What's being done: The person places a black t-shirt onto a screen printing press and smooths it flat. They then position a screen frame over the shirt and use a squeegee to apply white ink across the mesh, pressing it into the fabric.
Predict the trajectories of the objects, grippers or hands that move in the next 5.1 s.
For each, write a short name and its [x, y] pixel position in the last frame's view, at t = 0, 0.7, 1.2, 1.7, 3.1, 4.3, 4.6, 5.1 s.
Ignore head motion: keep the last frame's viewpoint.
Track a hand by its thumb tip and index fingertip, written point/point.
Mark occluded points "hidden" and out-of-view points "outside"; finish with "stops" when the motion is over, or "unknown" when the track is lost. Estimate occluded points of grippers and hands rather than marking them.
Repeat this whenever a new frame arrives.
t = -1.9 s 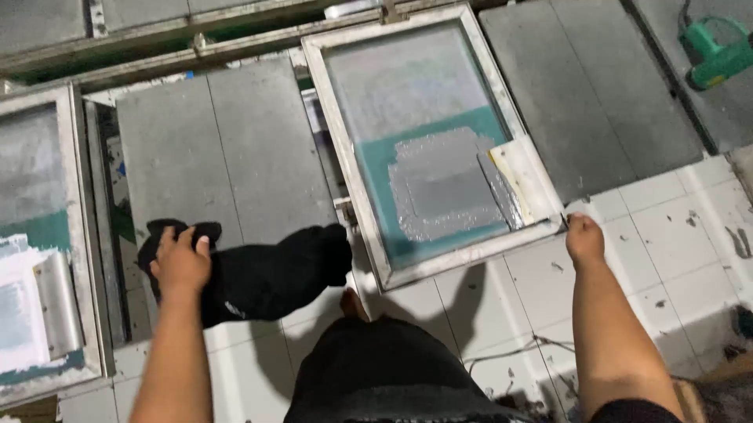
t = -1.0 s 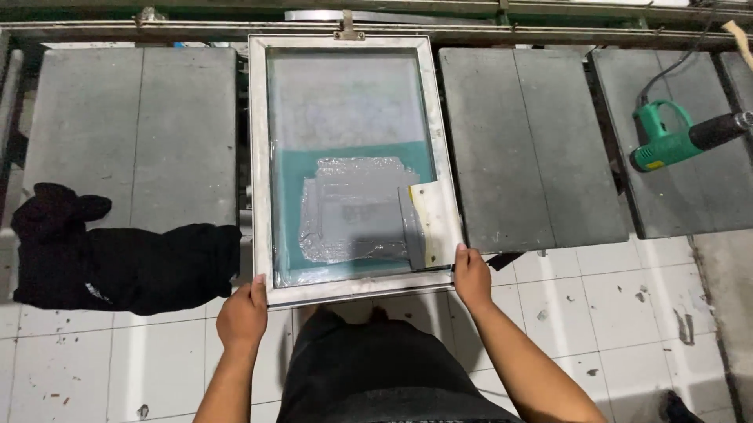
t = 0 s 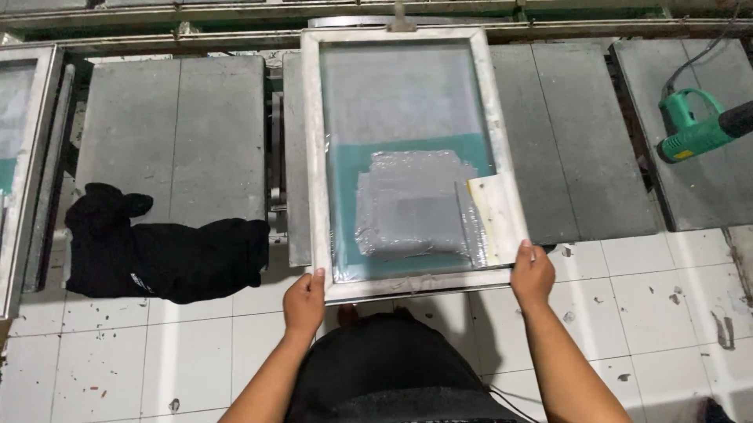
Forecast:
screen frame with gray ink: [406, 159] [437, 156] [446, 154] [487, 157] stops
screen frame with white ink: [21, 170] [21, 170] [21, 170] [21, 170] outside outside outside outside
left hand: [320, 272]/[317, 298] [370, 263]/[368, 292] [344, 279]/[354, 295] [133, 359]/[149, 368] outside outside outside outside
right hand: [527, 241]/[522, 253] [560, 232]/[555, 248] [503, 235]/[517, 203] [235, 260]/[242, 259] outside/[34, 264] outside outside [46, 266]/[61, 261]

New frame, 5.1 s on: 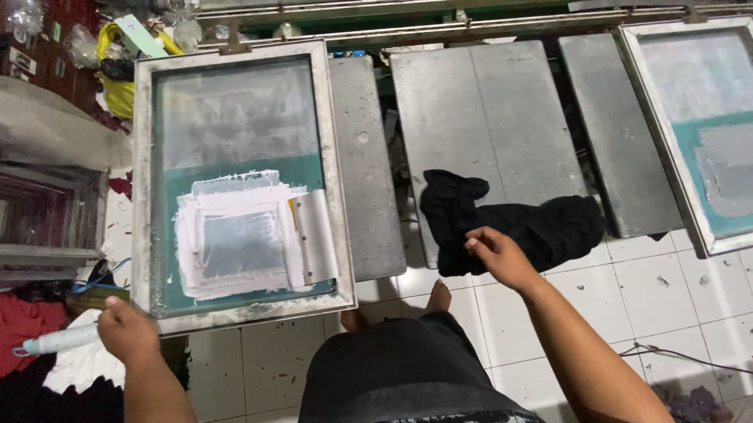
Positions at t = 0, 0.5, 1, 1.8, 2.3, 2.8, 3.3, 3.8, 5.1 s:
black t-shirt: [512, 227] [502, 234] [505, 231] [535, 219] [543, 221] [589, 215] [570, 208] [582, 207] [577, 211]
screen frame with white ink: [241, 182] [249, 176] [284, 176] stops
left hand: [107, 299]/[135, 316] [202, 295]/[186, 294] [450, 237]/[430, 231] [490, 178]/[490, 182] [513, 172]/[511, 182] [573, 186]/[551, 158] [517, 235]/[522, 217] [595, 264]/[575, 264] [547, 217]/[551, 213]
right hand: [471, 242]/[465, 238] [531, 230]/[530, 215] [545, 195]/[548, 192] [565, 173]/[564, 170] [550, 182]/[544, 181] [605, 160]/[609, 167] [604, 162]/[600, 153] [626, 158]/[609, 161] [571, 232]/[558, 209]

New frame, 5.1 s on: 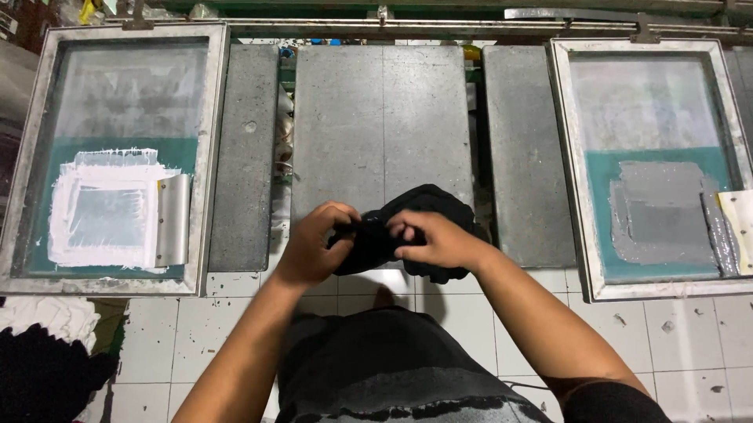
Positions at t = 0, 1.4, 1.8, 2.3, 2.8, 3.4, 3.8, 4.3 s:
black t-shirt: [406, 233] [396, 200] [393, 226] [379, 221] [382, 215] [390, 216] [416, 204] [410, 241]
left hand: [353, 234]/[350, 231] [318, 122]/[323, 122] [318, 169]/[325, 161] [321, 194]/[321, 179] [307, 190]/[318, 179] [295, 170]/[298, 177] [410, 265]/[403, 251] [402, 225]/[409, 207]
right hand: [393, 254]/[387, 228] [451, 175]/[462, 184] [400, 212]/[383, 206] [367, 248]/[375, 251] [424, 164]/[426, 156] [460, 174]/[463, 176] [489, 114]/[476, 102] [407, 192]/[394, 201]

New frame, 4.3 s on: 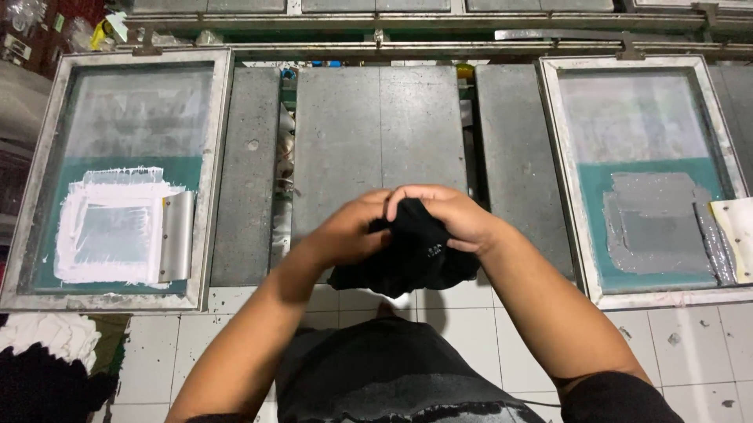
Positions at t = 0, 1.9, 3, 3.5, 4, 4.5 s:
black t-shirt: [406, 253] [372, 49] [383, 194] [380, 198] [379, 209] [380, 198]
right hand: [402, 205]/[390, 214] outside/[686, 1] [503, 230]/[512, 234] [502, 261]/[510, 259] [465, 258]/[469, 255] [479, 251]/[488, 246]

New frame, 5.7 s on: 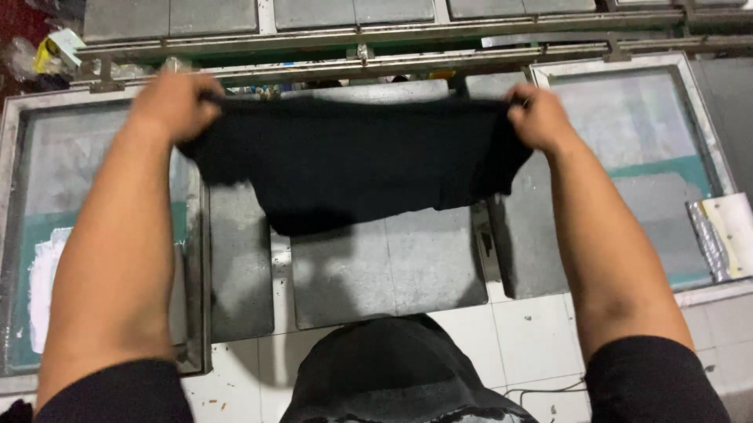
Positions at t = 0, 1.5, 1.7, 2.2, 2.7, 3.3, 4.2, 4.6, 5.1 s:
black t-shirt: [359, 155] [357, 157] [360, 126] [333, 90] [357, 138] [351, 107] [376, 178] [375, 191] [377, 203]
left hand: [216, 111]/[223, 97] [265, 200]/[262, 193] [233, 117]/[226, 102] [212, 182]/[226, 150] [237, 186]/[241, 179] [228, 210]/[233, 186] [262, 285]/[259, 270] [254, 305]/[249, 294] [254, 327]/[247, 307]
right hand: [516, 112]/[510, 99] [468, 185]/[467, 171] [481, 106]/[482, 87] [515, 140]/[522, 113] [487, 165]/[484, 154] [529, 184]/[529, 171] [504, 256]/[499, 241] [501, 278]/[505, 272] [508, 302]/[514, 297]

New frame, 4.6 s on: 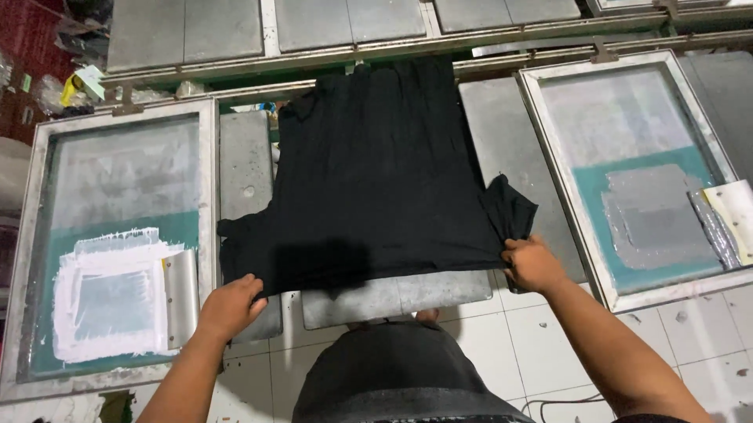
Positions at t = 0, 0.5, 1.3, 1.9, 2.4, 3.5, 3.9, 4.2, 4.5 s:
black t-shirt: [376, 188] [379, 200] [381, 215] [380, 210] [383, 202] [377, 207] [381, 208] stops
left hand: [263, 301]/[258, 292] [264, 324]/[257, 306] [262, 360]/[256, 342] [296, 361]/[288, 354] [264, 333]/[269, 324] [290, 298]/[284, 313] [287, 307]/[296, 312] [305, 307]/[305, 319] [307, 325]/[302, 340]
right hand: [505, 270]/[509, 264] [513, 294]/[519, 288] [516, 315]/[518, 311] [491, 305]/[491, 309] [482, 291]/[485, 293] [493, 278]/[487, 294] [490, 281]/[474, 295] [487, 290]/[490, 291] [488, 288]/[488, 298]

